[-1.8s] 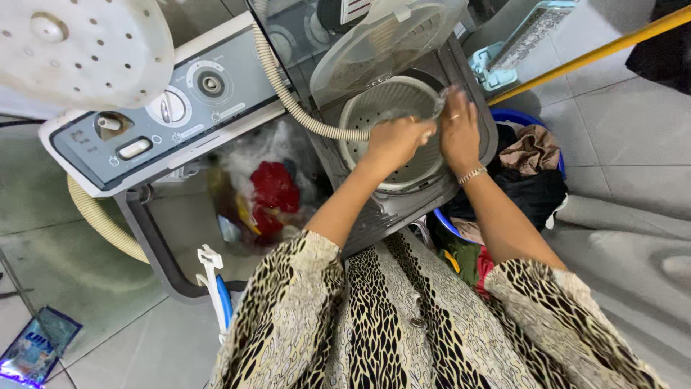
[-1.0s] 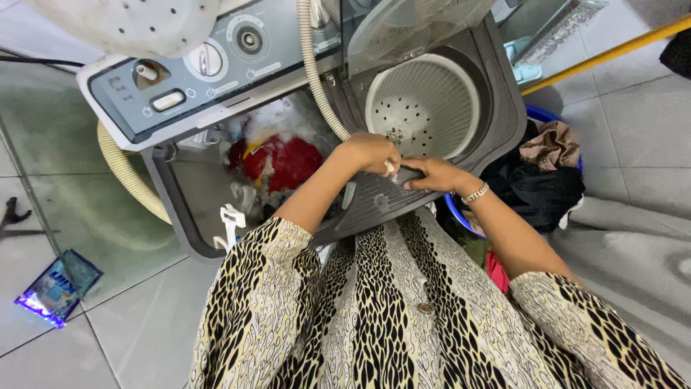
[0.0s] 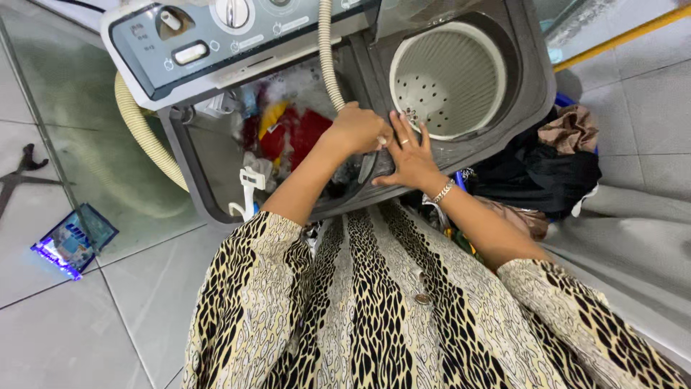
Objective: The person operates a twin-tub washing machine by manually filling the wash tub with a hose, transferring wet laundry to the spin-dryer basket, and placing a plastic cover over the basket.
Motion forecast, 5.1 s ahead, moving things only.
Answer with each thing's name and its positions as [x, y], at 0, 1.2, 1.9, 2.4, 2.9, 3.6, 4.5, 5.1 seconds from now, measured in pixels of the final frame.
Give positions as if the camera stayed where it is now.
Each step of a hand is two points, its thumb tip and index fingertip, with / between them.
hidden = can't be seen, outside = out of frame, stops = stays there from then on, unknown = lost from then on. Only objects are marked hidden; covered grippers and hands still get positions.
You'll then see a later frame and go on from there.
thin cream corrugated water hose: [326, 59] [338, 65] [358, 59] [330, 47] [305, 39] [305, 37] [325, 38] [326, 37]
left hand: [377, 148]/[382, 147] [369, 161]/[375, 147] [415, 158]/[418, 157] [405, 134]/[413, 125] [389, 117]/[389, 109] [382, 132]/[387, 123] [405, 136]/[408, 131] [408, 131]/[416, 124]
right hand: [376, 186]/[383, 126] [366, 188]/[361, 152] [434, 176]/[429, 142] [398, 145]/[404, 143] [391, 115]/[392, 100] [392, 115]/[389, 117] [402, 137]/[399, 141] [397, 135]/[396, 132]

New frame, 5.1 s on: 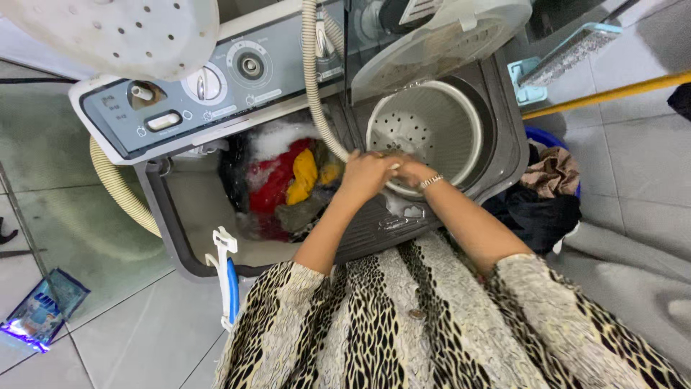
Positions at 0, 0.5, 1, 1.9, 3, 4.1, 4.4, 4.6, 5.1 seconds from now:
thin cream corrugated water hose: [312, 92] [291, 95] [290, 95] [292, 96] [291, 91] [293, 90] [292, 93] [288, 96] [286, 98]
left hand: [392, 175]/[399, 167] [368, 159]/[374, 149] [370, 157]/[372, 149] [373, 159]/[374, 151] [379, 158]/[382, 148] [378, 161]/[381, 151] [383, 150]/[382, 144] [376, 148]/[373, 138] [369, 150]/[365, 140]
right hand: [384, 173]/[383, 169] [379, 163]/[374, 167] [375, 115]/[374, 116] [378, 106]/[372, 109] [395, 101]/[380, 104] [378, 125]/[369, 134] [382, 167]/[387, 170] [375, 133]/[369, 105] [363, 132]/[360, 111]

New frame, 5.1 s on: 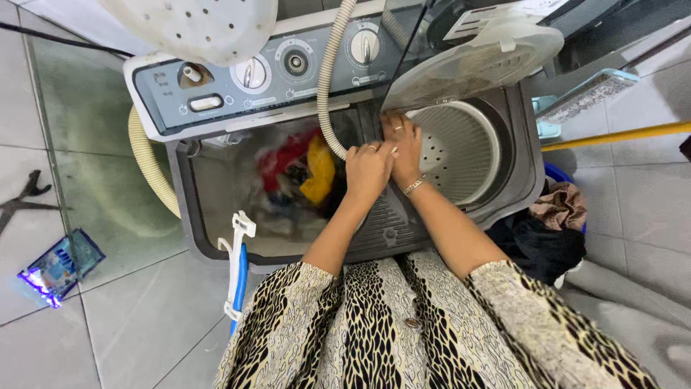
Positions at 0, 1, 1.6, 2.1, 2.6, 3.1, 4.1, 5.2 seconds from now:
thin cream corrugated water hose: [323, 95] [336, 98] [331, 89] [332, 83] [351, 82] [371, 78] [373, 70] [375, 72]
left hand: [395, 155]/[393, 145] [426, 170]/[429, 159] [437, 115]/[430, 97] [421, 110]/[418, 98] [457, 120]/[457, 105] [492, 140]/[501, 128] [497, 126]/[506, 112] [493, 127]/[502, 112]
right hand: [389, 139]/[389, 118] [418, 134]/[413, 129] [416, 133]/[411, 127] [432, 156]/[426, 155] [454, 166]/[448, 162] [501, 128]/[497, 121] [496, 120]/[514, 89] [500, 119]/[511, 96]

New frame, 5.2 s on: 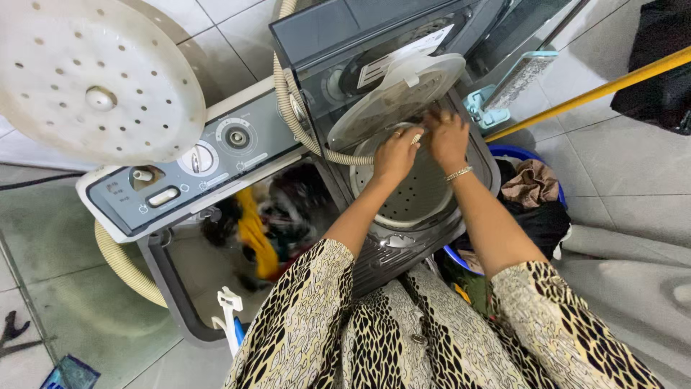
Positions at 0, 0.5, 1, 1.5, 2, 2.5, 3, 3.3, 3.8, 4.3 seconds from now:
thin cream corrugated water hose: [298, 130] [296, 135] [301, 136] [305, 139] [308, 136] [311, 129] [319, 132] [315, 134] stops
left hand: [417, 145]/[420, 132] [420, 147]/[425, 136] [420, 167]/[426, 158] [415, 194]/[420, 187] [414, 199]/[419, 193] [435, 182]/[443, 173] [444, 178]/[452, 171] [441, 174]/[450, 165] [441, 162]/[446, 152] [434, 158]/[438, 146]
right hand: [428, 134]/[429, 111] [430, 131]/[442, 102] [436, 144]/[457, 116] [456, 189]/[483, 172] [474, 189]/[481, 177] [480, 180]/[493, 172] [473, 166]/[487, 157] [471, 166]/[488, 163] [448, 134]/[464, 113] [445, 130]/[466, 118]

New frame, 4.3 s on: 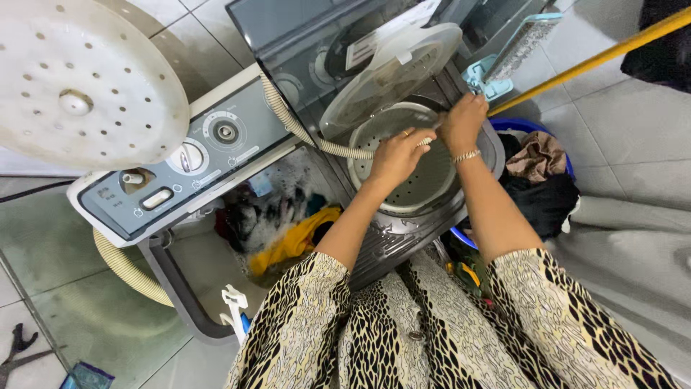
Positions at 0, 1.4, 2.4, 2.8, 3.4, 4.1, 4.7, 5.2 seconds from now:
thin cream corrugated water hose: [298, 131] [267, 139] [271, 134] [233, 145] [246, 146] [239, 157] [260, 139] [247, 141]
left hand: [428, 147]/[432, 134] [362, 194]/[363, 189] [400, 141]/[390, 131] [333, 167]/[334, 159] [333, 193]/[328, 184] [342, 162]/[361, 156] [349, 167]/[353, 160] [324, 174]/[302, 174]
right hand: [442, 113]/[464, 99] [384, 207]/[378, 205] [430, 184]/[428, 182] [393, 182]/[389, 178] [352, 194]/[344, 180] [334, 189]/[330, 185] [366, 158]/[359, 161] [364, 176]/[361, 175]

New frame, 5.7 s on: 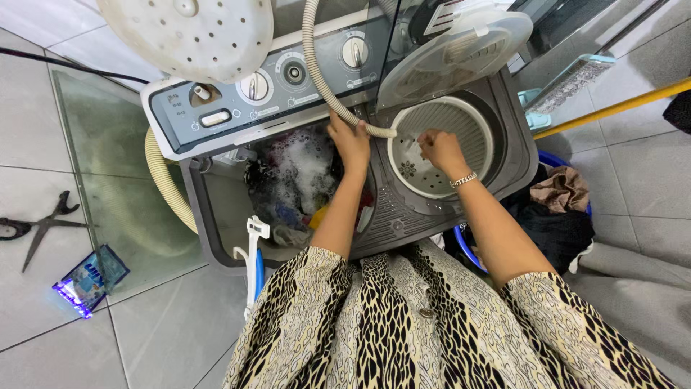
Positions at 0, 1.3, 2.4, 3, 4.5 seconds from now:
thin cream corrugated water hose: [317, 78] [324, 82] [345, 69] stops
left hand: [361, 122]/[328, 104] [399, 150]/[396, 147] outside outside [396, 162]/[417, 147]
right hand: [421, 144]/[420, 141] [437, 136]/[435, 132] [418, 85]/[422, 82] [430, 76]/[431, 72] [434, 181]/[424, 155]

